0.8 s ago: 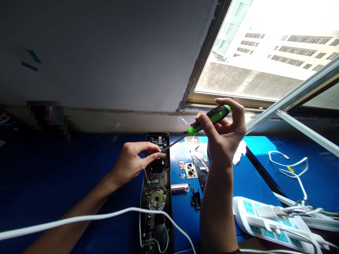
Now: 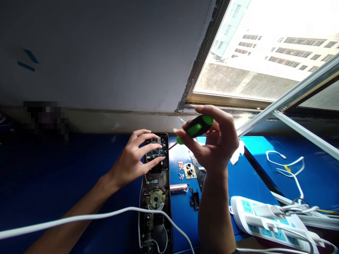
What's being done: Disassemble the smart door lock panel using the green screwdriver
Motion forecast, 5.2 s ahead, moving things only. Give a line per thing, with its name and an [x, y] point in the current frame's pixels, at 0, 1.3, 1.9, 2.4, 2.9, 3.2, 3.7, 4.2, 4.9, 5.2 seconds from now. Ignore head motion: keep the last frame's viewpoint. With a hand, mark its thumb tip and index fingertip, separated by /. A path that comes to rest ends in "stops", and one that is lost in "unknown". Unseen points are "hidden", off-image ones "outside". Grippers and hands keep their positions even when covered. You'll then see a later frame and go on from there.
green and black screwdriver: [192, 130] [179, 138] [178, 136] [181, 135] [178, 132] [179, 133] [178, 135] [179, 137] [190, 143] [184, 147]
left hand: [161, 156]/[162, 148] [162, 161]/[163, 150] [161, 160]/[163, 151] [161, 160]/[163, 152] [161, 161]/[163, 152] [161, 160]/[163, 152] [161, 160]/[163, 152] [161, 160]/[163, 152] [164, 163]/[169, 156] [167, 167]/[172, 161]
right hand: [179, 133]/[195, 110] [174, 140]/[171, 122] [180, 137]/[180, 122] [184, 133]/[181, 118] [184, 131]/[178, 113] [187, 131]/[178, 115] [180, 136]/[177, 119] [173, 141]/[174, 121] [186, 148]/[189, 132] [179, 151]/[182, 136]

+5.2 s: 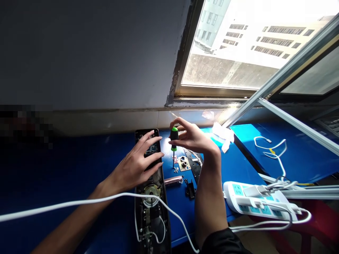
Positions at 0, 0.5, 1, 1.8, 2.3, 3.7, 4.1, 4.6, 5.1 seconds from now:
green and black screwdriver: [174, 140] [176, 138] [181, 130] [176, 121] [173, 121] [132, 129] [125, 133] [126, 133] [133, 138]
left hand: [159, 162]/[164, 156] [155, 158]/[161, 153] [148, 160]/[155, 155] [148, 163]/[146, 162] [147, 161]/[146, 161] [138, 156]/[135, 156] [138, 157]/[138, 155] [137, 158]/[140, 145] [137, 158]/[141, 146]
right hand: [169, 145]/[172, 130] [170, 142]/[175, 127] [173, 129]/[181, 112] [174, 119]/[191, 101] [167, 124]/[189, 98] [132, 140]/[118, 108] [125, 145]/[110, 112] [138, 136]/[118, 115] [137, 140]/[124, 120]

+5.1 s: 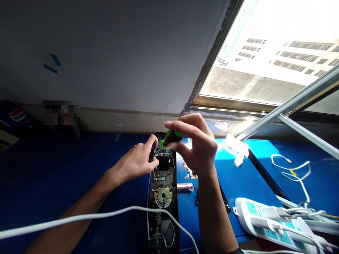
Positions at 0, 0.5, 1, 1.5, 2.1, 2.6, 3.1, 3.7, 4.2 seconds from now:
green and black screwdriver: [169, 139] [168, 135] [168, 141] [168, 135] [171, 141] [169, 138] [195, 131] [198, 146] [197, 146]
long black door lock panel: [164, 191] [164, 191] [164, 191] [164, 191] [164, 191] [164, 191] [164, 191] [165, 200] [159, 190]
left hand: [154, 158]/[159, 147] [154, 158]/[157, 148] [154, 158]/[157, 150] [154, 159]/[157, 149] [154, 158]/[158, 148] [154, 158]/[158, 150] [156, 158]/[158, 147] [183, 178]/[185, 161] [172, 170]/[176, 154]
right hand: [170, 141]/[168, 123] [175, 138]/[164, 119] [166, 143]/[162, 126] [174, 138]/[164, 119] [168, 144]/[167, 127] [163, 144]/[161, 125] [188, 131]/[199, 107] [192, 145]/[191, 136] [190, 143]/[189, 135]

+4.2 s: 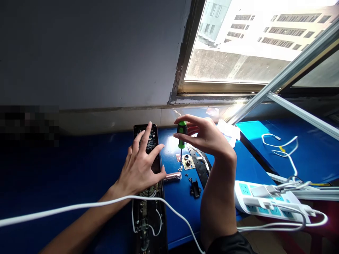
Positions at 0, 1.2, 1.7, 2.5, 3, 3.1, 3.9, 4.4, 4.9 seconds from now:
green and black screwdriver: [182, 138] [171, 169] stops
long black door lock panel: [149, 189] [144, 176] stops
small red circuit board: [179, 157] [179, 157] [179, 157] [179, 157] [179, 157] [179, 157] [173, 139] [140, 143] [139, 145]
left hand: [161, 166]/[164, 149] [138, 139]/[142, 130] [136, 142]/[139, 139] [139, 144]/[142, 143] [168, 161]/[172, 160] [172, 164]/[175, 162] [150, 144]/[154, 140] [131, 138]/[136, 133] [133, 139]/[137, 135]
right hand: [175, 136]/[174, 127] [163, 171]/[163, 162] [160, 172]/[163, 162] [166, 164]/[161, 157] [184, 157]/[180, 149] [183, 161]/[178, 151] [171, 141]/[173, 138] [143, 145]/[142, 143] [143, 145]/[144, 144]

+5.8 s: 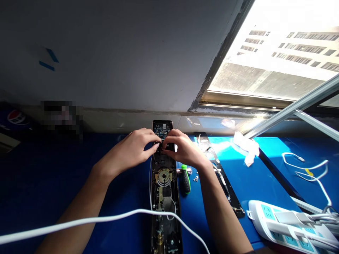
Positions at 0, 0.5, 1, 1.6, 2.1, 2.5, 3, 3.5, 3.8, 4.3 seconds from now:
small red circuit board: [162, 148] [166, 150] [171, 152] hidden hidden hidden hidden hidden hidden hidden
black plastic bracket: [211, 201] [211, 201] [212, 197] [207, 184] [167, 145] [162, 145] [161, 148] stops
left hand: [160, 144]/[163, 143] [192, 167]/[195, 167] [211, 186]/[217, 195] [204, 179]/[213, 180] [159, 151]/[167, 150] [157, 144]/[167, 141] [154, 146]/[160, 145] [153, 147]/[154, 148] stops
right hand: [164, 151]/[164, 150] [206, 160]/[209, 165] [226, 170]/[226, 170] [214, 155]/[210, 153] [175, 144]/[171, 144] [167, 150]/[167, 146] [170, 149]/[164, 149] [169, 152]/[166, 153] stops

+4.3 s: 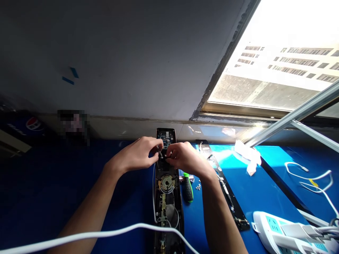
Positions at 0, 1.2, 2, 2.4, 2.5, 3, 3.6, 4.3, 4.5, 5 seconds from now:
thin white wire: [154, 186] [154, 186] [153, 182] [153, 183] [153, 183] [145, 184] [157, 178] [158, 174] stops
left hand: [159, 153]/[160, 155] [163, 150]/[170, 145] [151, 163]/[153, 163] [151, 170]/[153, 167] [149, 172]/[152, 170] [143, 165]/[142, 168] [165, 157]/[159, 162] [161, 154]/[157, 151] [161, 153]/[155, 150] [158, 148]/[157, 135]
right hand: [171, 160]/[169, 160] [170, 150]/[173, 147] [175, 154]/[172, 150] [170, 157]/[169, 152] [169, 157]/[168, 152] [175, 156]/[170, 152] [177, 159]/[171, 156] [165, 151]/[159, 147] [163, 149]/[157, 149] [163, 146]/[160, 147]

